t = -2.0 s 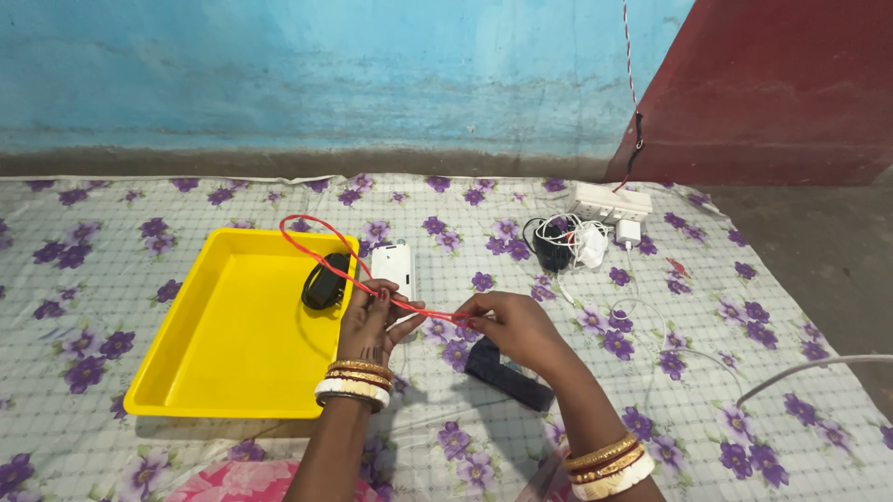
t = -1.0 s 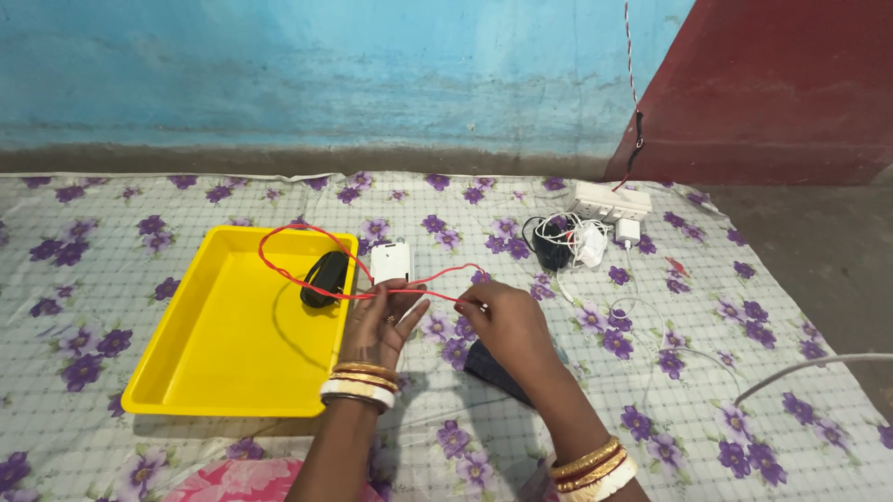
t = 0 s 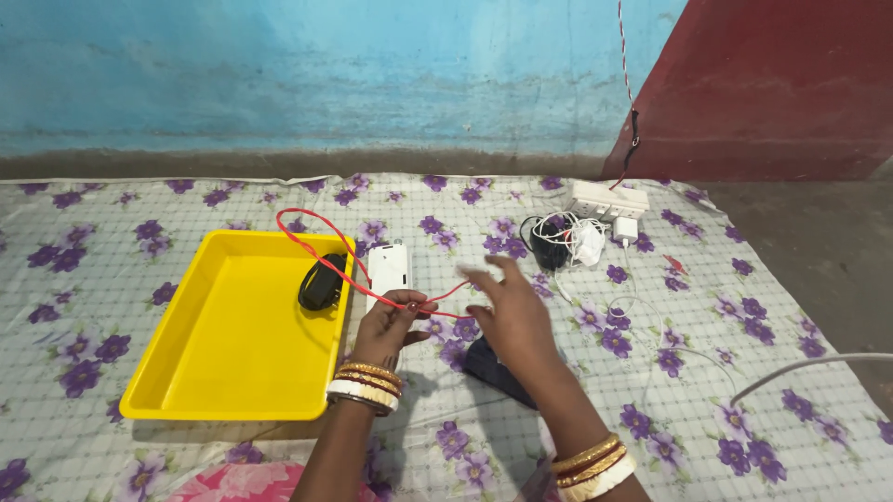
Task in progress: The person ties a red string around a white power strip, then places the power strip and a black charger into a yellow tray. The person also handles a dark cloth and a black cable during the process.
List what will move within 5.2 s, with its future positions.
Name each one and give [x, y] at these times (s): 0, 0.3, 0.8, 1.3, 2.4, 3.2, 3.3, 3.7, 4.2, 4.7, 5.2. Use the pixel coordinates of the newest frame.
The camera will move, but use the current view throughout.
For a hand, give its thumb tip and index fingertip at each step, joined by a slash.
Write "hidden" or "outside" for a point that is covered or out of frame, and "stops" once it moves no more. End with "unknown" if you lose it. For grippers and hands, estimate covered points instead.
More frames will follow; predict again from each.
red twisted wire: [354, 284] [350, 282] [346, 289] [349, 301] [360, 296] [373, 283] [368, 288] [348, 304] [341, 312] [348, 302] [332, 309]
left hand: [412, 305]/[419, 298] [408, 301]/[411, 296] [382, 293]/[389, 292] [412, 303]/[427, 307] [426, 313]/[445, 317] [441, 326]/[456, 326] [436, 319]/[449, 315] [439, 322]/[446, 312] [416, 309]/[427, 305] [432, 317]/[439, 310] [396, 297]/[406, 292]
right hand: [470, 307]/[468, 272] [461, 305]/[467, 300] [479, 293]/[479, 284] [502, 269]/[484, 269] [499, 285]/[491, 286] [485, 322]/[474, 309] [482, 326]/[478, 315] [455, 317]/[459, 308] [448, 323]/[439, 314] [463, 317]/[468, 311] [452, 322]/[449, 317]

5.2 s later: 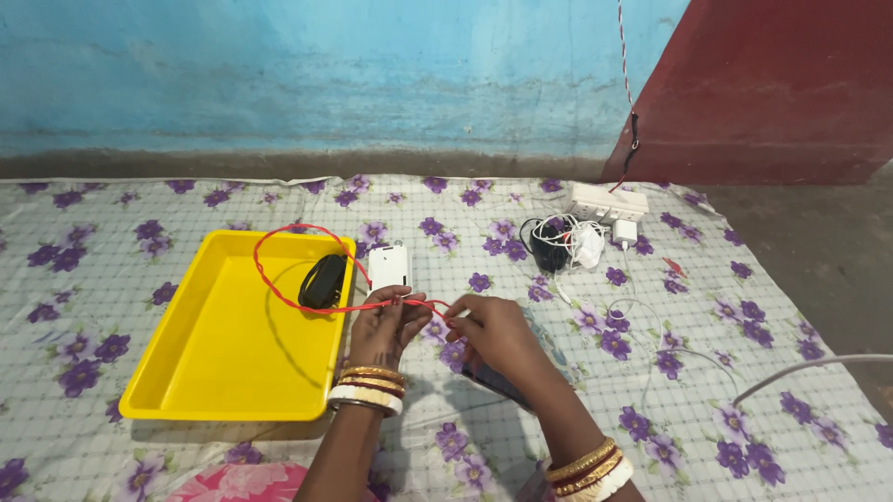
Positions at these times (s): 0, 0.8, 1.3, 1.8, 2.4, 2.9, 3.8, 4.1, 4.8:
red twisted wire: [333, 310] [334, 325] [327, 322] [338, 308] [337, 308] [334, 311] [330, 323] [324, 317] [393, 291]
left hand: [397, 297]/[407, 292] [431, 313]/[436, 307] [400, 298]/[411, 293] [428, 313]/[436, 312] [402, 305]/[408, 302] [405, 301]/[409, 298] [437, 315]/[442, 307] [403, 298]/[414, 300] [318, 293]/[326, 290]
right hand: [453, 323]/[450, 318] [456, 314]/[469, 311] [444, 320]/[446, 299] [498, 292]/[485, 267] [507, 275]/[485, 281] [537, 275]/[531, 273] [458, 310]/[463, 304] [457, 313]/[467, 307] [573, 268]/[579, 269]

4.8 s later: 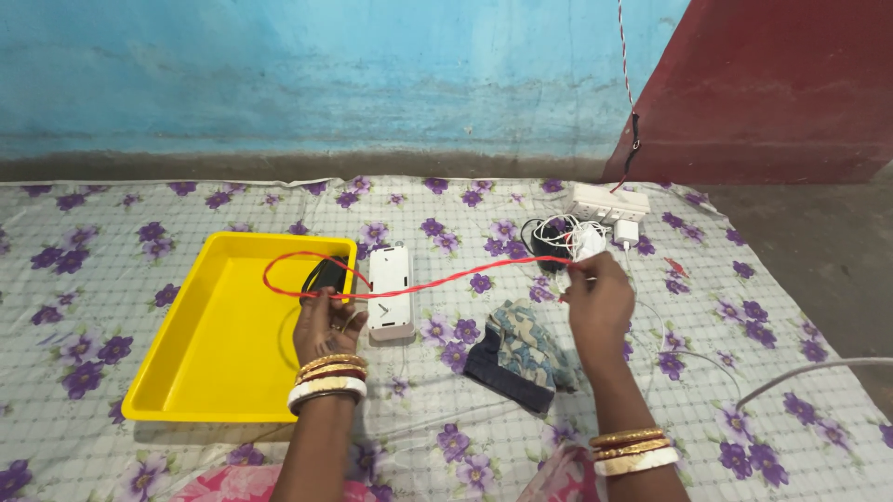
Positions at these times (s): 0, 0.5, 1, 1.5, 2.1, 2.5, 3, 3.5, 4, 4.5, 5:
white power strip: [391, 290] [391, 290] [391, 290] [391, 290] [395, 298] [437, 346] [428, 376] [438, 376] [443, 355] [435, 342] [444, 352]
red twisted wire: [393, 293] [456, 277] [461, 309] [469, 316] [498, 307] [502, 249] [475, 274] [491, 273] stops
dark blue patterned cloth: [518, 356] [518, 356] [518, 356] [518, 356] [518, 356] [518, 356] [518, 356] [518, 356] [518, 356] [530, 348] [511, 330]
left hand: [319, 295]/[327, 291] [397, 305]/[401, 306] [432, 317]/[436, 318] [391, 306]/[396, 301] [409, 335]/[393, 296] [412, 314]/[418, 327] [384, 315]/[395, 321] [396, 315]/[397, 312] [436, 399]/[415, 326] [418, 329]/[404, 335] [422, 337]/[415, 345]
right hand: [573, 269]/[578, 270] [538, 288]/[528, 285] [467, 305]/[467, 307] [484, 306]/[495, 310] [498, 283]/[503, 300] [530, 265]/[530, 233] [441, 395]/[446, 316] [465, 364]/[465, 329] [474, 336]/[486, 308] [488, 353]/[500, 301] [500, 316]/[510, 288]

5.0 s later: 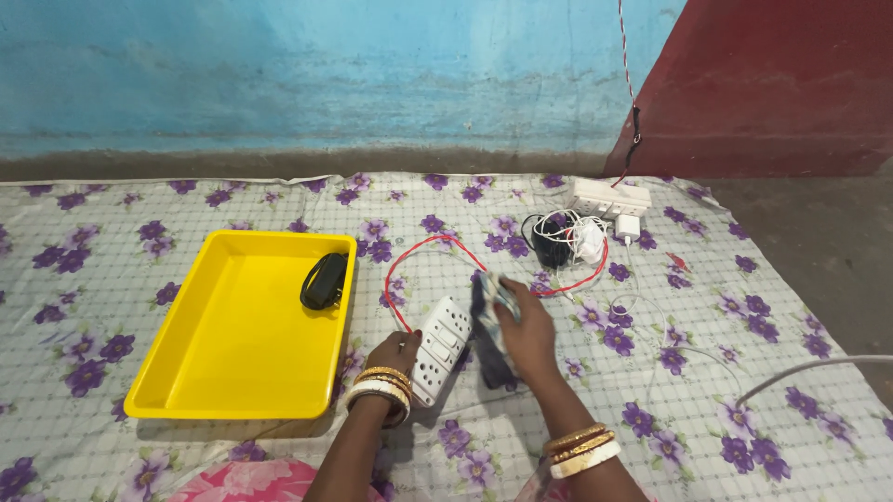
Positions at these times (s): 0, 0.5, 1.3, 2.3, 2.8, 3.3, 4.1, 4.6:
white power strip: [438, 349] [439, 319] [423, 337] [421, 344] [419, 341] [421, 339] [420, 338] [403, 316]
dark blue patterned cloth: [493, 328] [408, 347] [437, 339] [445, 338] [453, 341] [453, 343] [438, 341] [431, 341]
left hand: [419, 334]/[412, 342] [388, 330]/[394, 335] [418, 339]/[398, 335] [413, 337]/[393, 337] [424, 351]/[388, 335] [432, 355]/[390, 342] [435, 362]/[390, 346] [402, 326]/[373, 324]
right hand: [495, 312]/[505, 284] [412, 376]/[403, 322] [440, 366]/[443, 316] [460, 379]/[432, 327] [460, 380]/[440, 334] [462, 383]/[443, 334] [442, 382]/[422, 334] [436, 378]/[412, 336]

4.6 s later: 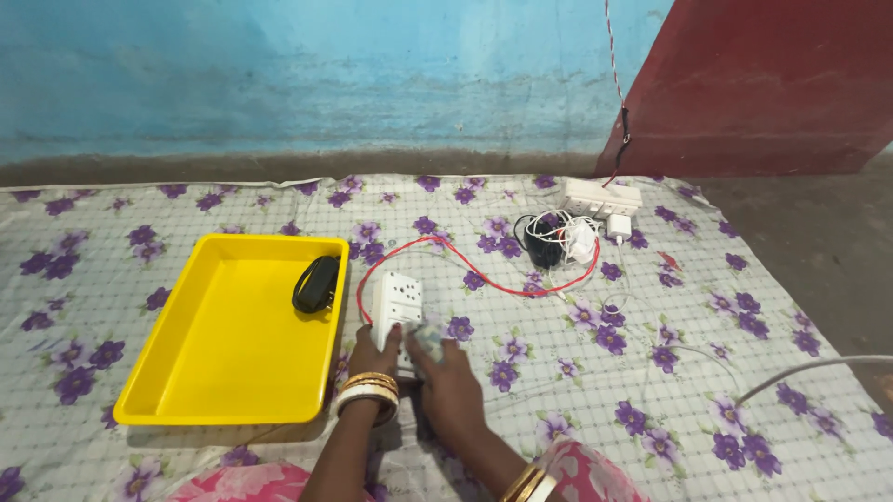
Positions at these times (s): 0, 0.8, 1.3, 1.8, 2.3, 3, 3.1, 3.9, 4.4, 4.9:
white power strip: [399, 318] [419, 321] [444, 303] [475, 332] [428, 303] [378, 268] [329, 249] [281, 253] [404, 301] [441, 333]
red twisted wire: [480, 273] [480, 273] [524, 289] [579, 312] [581, 321] [460, 313] [445, 319] [443, 291] [444, 275] [445, 285]
dark blue patterned cloth: [427, 343] [482, 371] [494, 385] stops
left hand: [397, 329]/[369, 327] [437, 356]/[397, 323] [418, 322]/[421, 303] [434, 335]/[446, 321] [403, 314]/[397, 290] [371, 292]/[363, 282] [321, 280]/[314, 268] [310, 288]/[238, 265] [401, 332]/[373, 280] [421, 361]/[414, 308]
right hand: [432, 380]/[408, 338] [496, 345]/[498, 314] [478, 332]/[499, 293] [448, 348]/[452, 319] [479, 306]/[490, 309] [462, 327]/[468, 322] [459, 337]/[466, 331] [465, 296]/[471, 294] [460, 278]/[461, 273] [459, 279]/[459, 275]

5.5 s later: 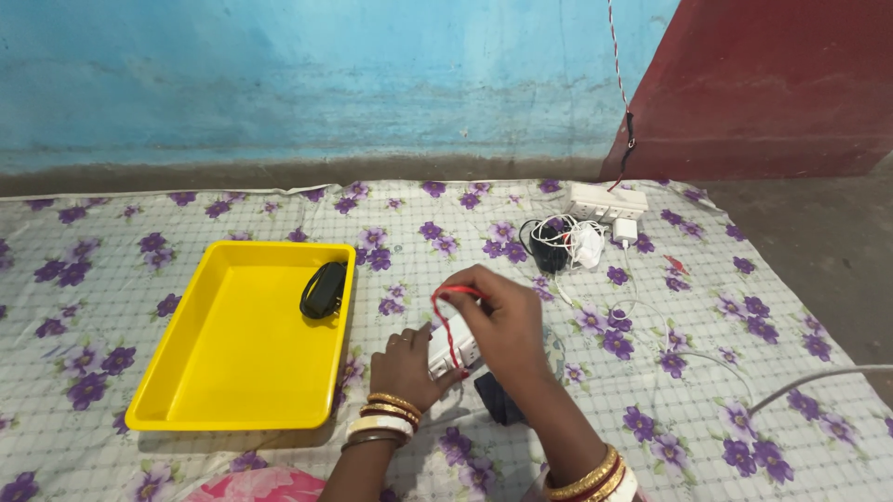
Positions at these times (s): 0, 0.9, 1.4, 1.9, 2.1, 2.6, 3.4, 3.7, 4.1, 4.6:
white power strip: [451, 349] [419, 340] [396, 321] [423, 327] [422, 322] [420, 320] [419, 318] [421, 318] [420, 322] [405, 318]
red twisted wire: [438, 300] [399, 334] [391, 323] [409, 328] [413, 323] [412, 322] [419, 315] [421, 313] [424, 315] [432, 299]
left hand: [466, 375]/[426, 325] [385, 324]/[399, 334] [363, 321]/[387, 327] [384, 319]/[397, 333] [384, 316]/[400, 321] [380, 311]/[397, 318] [387, 321]/[398, 313] [371, 308]/[403, 330] [410, 323]/[414, 322] [382, 317]/[400, 318]
right hand: [448, 293]/[446, 288] [459, 313]/[465, 302] [413, 350]/[430, 315] [415, 349]/[453, 321] [428, 337]/[442, 323] [424, 339]/[438, 320] [438, 328]/[433, 318] [438, 327]/[434, 320] [435, 332]/[434, 325] [481, 306]/[446, 321]

